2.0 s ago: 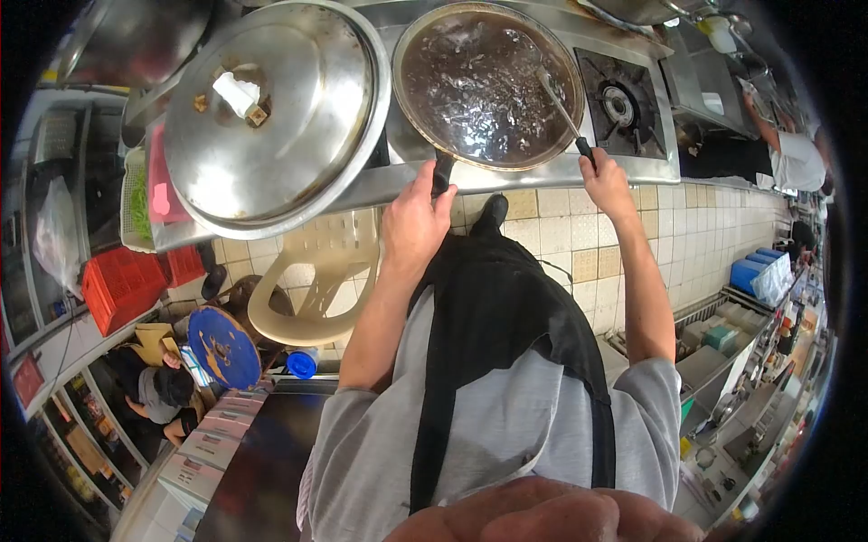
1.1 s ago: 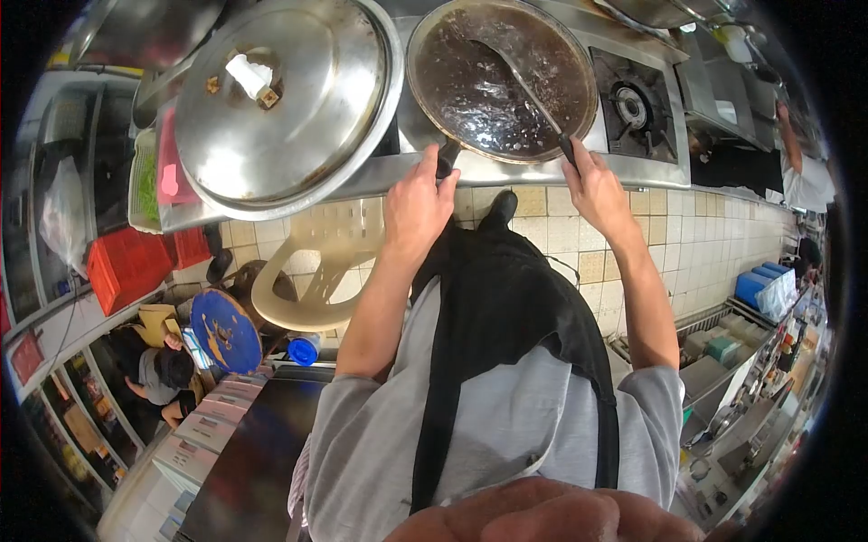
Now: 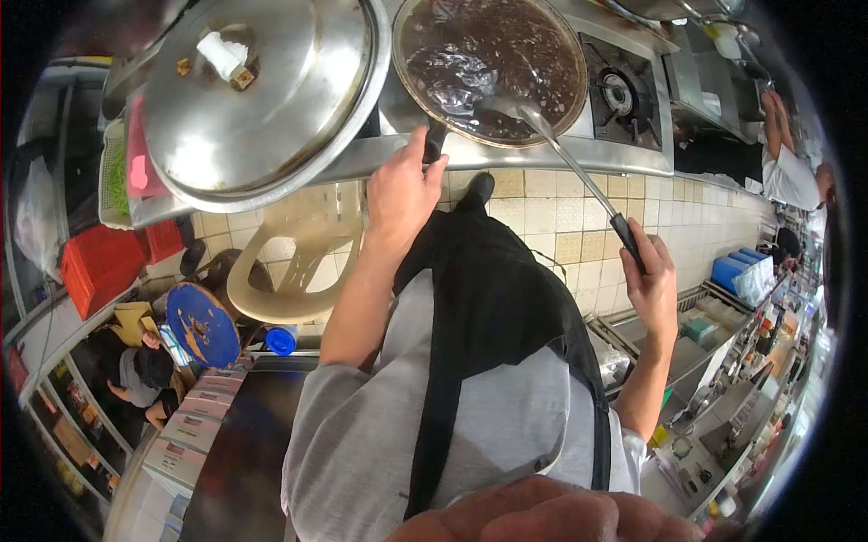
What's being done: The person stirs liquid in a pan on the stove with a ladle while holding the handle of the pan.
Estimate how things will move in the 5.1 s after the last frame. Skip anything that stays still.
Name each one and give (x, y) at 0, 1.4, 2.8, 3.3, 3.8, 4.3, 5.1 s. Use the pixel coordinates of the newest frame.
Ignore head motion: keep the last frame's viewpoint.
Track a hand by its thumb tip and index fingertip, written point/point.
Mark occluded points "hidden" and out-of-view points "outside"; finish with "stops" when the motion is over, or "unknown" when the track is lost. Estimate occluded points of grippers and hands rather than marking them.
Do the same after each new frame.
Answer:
metal ladle with black handle: (570, 161) (563, 120) (584, 106) (573, 113) (545, 115) (523, 129) (530, 125)
left hand: (447, 160)/(421, 129) (453, 162)/(420, 132) (697, 525)/(721, 487) outside/(679, 517) (556, 523)/(588, 494) (435, 174)/(394, 150) (446, 156)/(417, 132)
right hand: (630, 252)/(633, 222) (608, 175)/(601, 143) (616, 165)/(608, 155) (597, 170)/(596, 155) (580, 177)/(577, 158) (564, 188)/(558, 171) (578, 194)/(567, 182)

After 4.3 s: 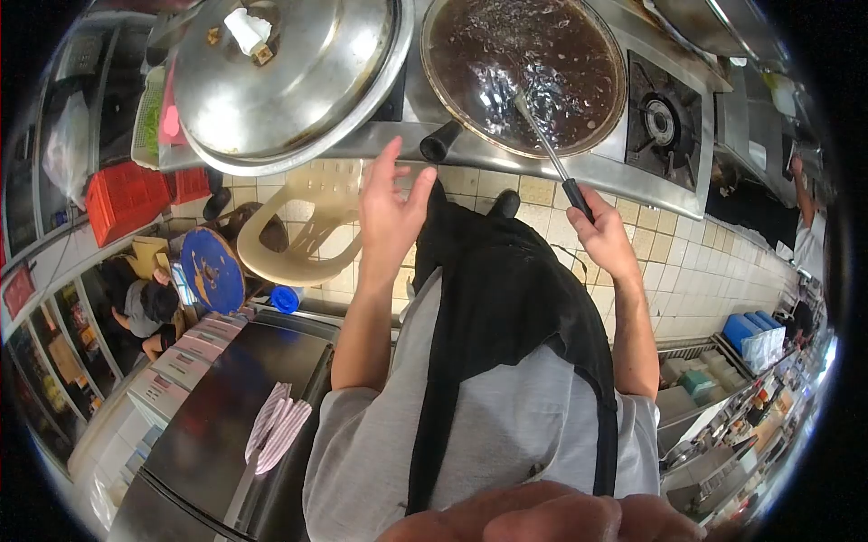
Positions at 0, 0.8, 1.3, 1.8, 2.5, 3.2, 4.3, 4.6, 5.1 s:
metal ladle with black handle: (541, 140) (547, 137) (633, 124) (593, 89) (551, 86) (534, 123) (575, 131) (628, 117) (632, 119)
left hand: (432, 172)/(398, 141) (450, 154)/(426, 126) stops
right hand: (572, 209)/(571, 190) (583, 219)/(576, 203) (636, 183)/(644, 165) (604, 147)/(607, 130) (577, 150)/(580, 126) (574, 203)/(571, 179) (613, 220)/(606, 196) (645, 200)/(646, 177) (644, 183)/(649, 162)

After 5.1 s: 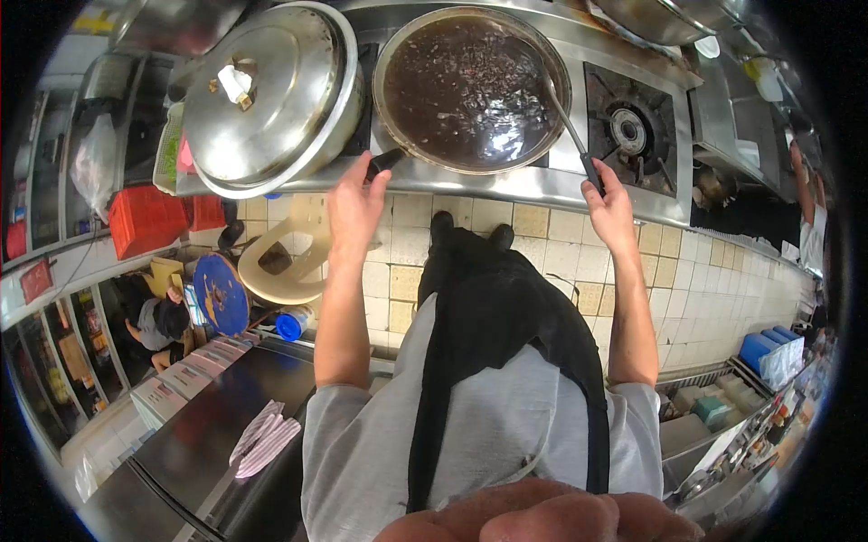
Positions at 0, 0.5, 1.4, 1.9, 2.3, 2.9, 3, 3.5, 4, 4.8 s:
metal ladle with black handle: (566, 121) (531, 120) (472, 136) (468, 160) (470, 153) (552, 115) (558, 116) (543, 134) (534, 160) (495, 171)
right hand: (586, 182)/(594, 162) (547, 182)/(556, 165) (502, 200)/(505, 184) (509, 216)/(502, 207) (515, 217)/(508, 206) (573, 193)/(581, 176) (576, 188)/(585, 174) (563, 200)/(570, 181) (562, 223)/(567, 204) (534, 236)/(529, 216)

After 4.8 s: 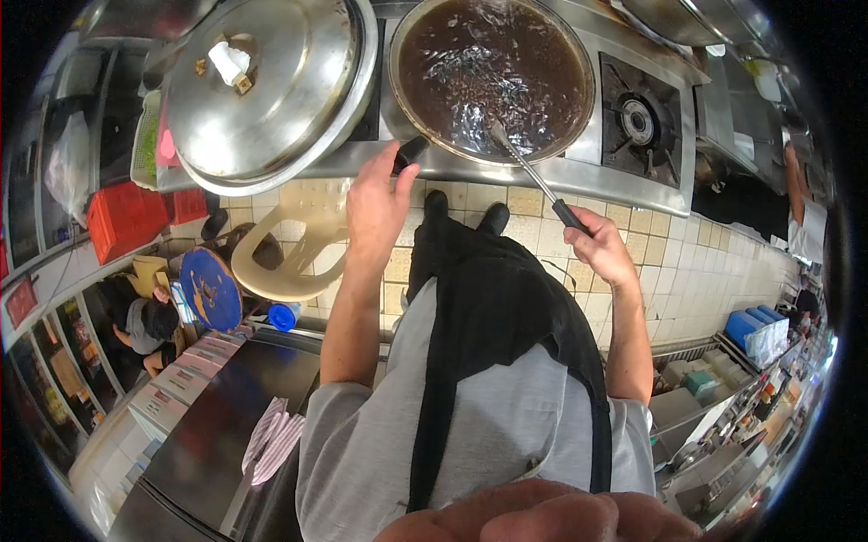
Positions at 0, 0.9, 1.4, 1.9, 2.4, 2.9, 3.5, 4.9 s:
metal ladle with black handle: (526, 165) (518, 139) (574, 102) (565, 99) (529, 94) (499, 97) (487, 135) (587, 115)
right hand: (567, 234)/(559, 212) (569, 221)/(561, 198) (596, 187)/(601, 167) (577, 162)/(585, 148) (546, 153)/(553, 136) (527, 164)/(533, 142) (524, 208)/(519, 187) (591, 191)/(600, 173)

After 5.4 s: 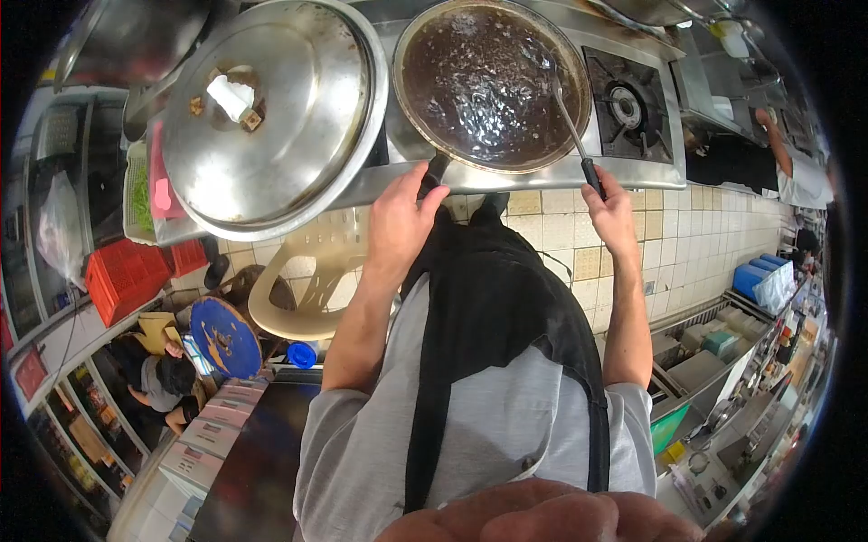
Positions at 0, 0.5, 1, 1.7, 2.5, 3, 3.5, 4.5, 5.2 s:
metal ladle with black handle: (570, 125) (547, 135) (532, 154) (516, 165) (510, 158) (511, 157) (527, 140) (575, 107) (591, 161)
right hand: (586, 186)/(591, 169) (575, 202)/(575, 179) (567, 216)/(563, 196) (563, 228)/(552, 209) (567, 232)/(557, 213) (559, 224)/(554, 206) (567, 195)/(561, 187) (603, 163)/(604, 150) (619, 222)/(621, 204)

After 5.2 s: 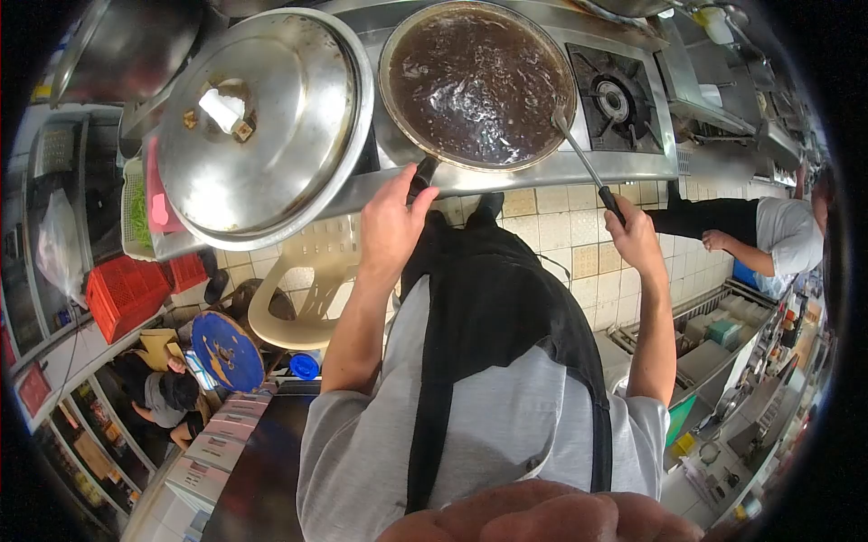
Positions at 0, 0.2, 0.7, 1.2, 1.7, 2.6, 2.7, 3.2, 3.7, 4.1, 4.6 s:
metal ladle with black handle: (579, 154) (570, 163) (541, 175) (506, 169) (501, 163) (578, 126) (568, 123) (539, 118) (508, 118) (491, 125) (481, 131)
right hand: (611, 213)/(612, 196) (605, 225)/(606, 210) (581, 234)/(575, 220) (554, 227)/(549, 227) (557, 229)/(546, 223) (593, 186)/(597, 170) (586, 184)/(590, 169) (561, 174)/(562, 159) (541, 176)/(540, 159) (528, 180)/(522, 164) (531, 188)/(520, 177)

